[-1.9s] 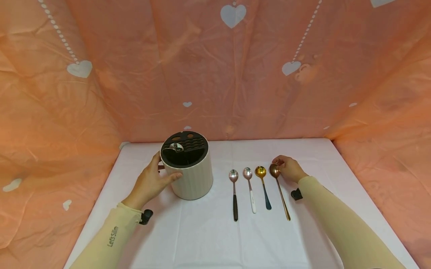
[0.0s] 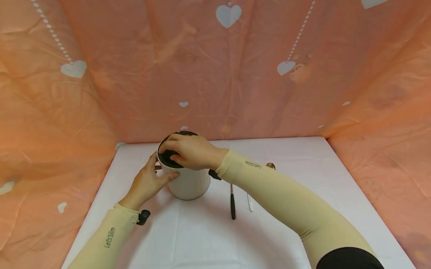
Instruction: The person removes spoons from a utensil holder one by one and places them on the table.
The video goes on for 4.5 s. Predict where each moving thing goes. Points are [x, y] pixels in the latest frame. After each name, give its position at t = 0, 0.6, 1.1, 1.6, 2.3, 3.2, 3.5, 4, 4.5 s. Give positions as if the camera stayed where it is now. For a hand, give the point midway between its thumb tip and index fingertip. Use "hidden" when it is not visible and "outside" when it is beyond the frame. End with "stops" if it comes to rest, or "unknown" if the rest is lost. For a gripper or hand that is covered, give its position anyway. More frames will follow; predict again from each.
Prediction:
spoon with white patterned handle: hidden hidden [176, 150] [185, 137] [236, 142] [276, 170] [289, 179] [295, 183] [291, 184]
right hand: [164, 156] [169, 152] [172, 143] [189, 107] [232, 115] [272, 144] [283, 154] [287, 160] [284, 162]

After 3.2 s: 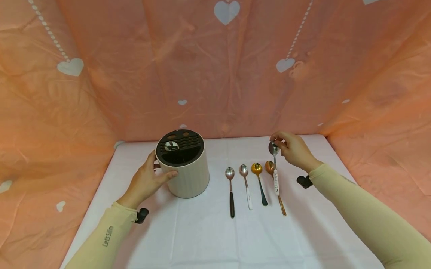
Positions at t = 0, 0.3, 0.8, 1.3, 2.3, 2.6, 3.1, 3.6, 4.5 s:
spoon with white patterned handle: [275, 169] [288, 177] [295, 182] [290, 182] stops
right hand: [271, 142] [282, 152] [287, 158] [284, 160] [279, 163] [279, 165] [279, 164] [281, 163] [281, 158]

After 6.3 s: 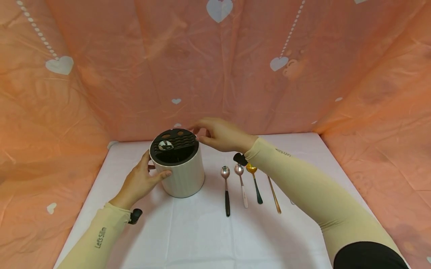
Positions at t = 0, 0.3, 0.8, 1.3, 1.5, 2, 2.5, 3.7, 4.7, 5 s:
long all-silver spoon: [166, 146] [166, 146] [166, 145] [167, 146] [167, 147] hidden hidden [193, 137] [228, 139] [242, 156]
right hand: [190, 134] [172, 137] [163, 142] [163, 148] [165, 147] [171, 148] [181, 148] [190, 125] [227, 108] [236, 126]

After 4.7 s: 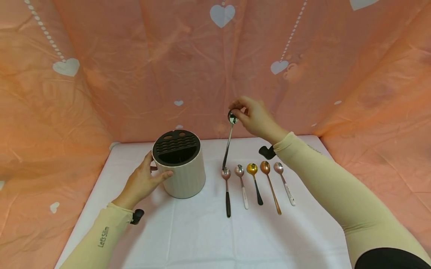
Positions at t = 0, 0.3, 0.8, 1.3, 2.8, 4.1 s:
long all-silver spoon: [229, 140] [243, 156] [270, 174] [293, 179] [298, 184] [296, 184]
right hand: [228, 110] [238, 128] [266, 146] [287, 152] [288, 161] [283, 162]

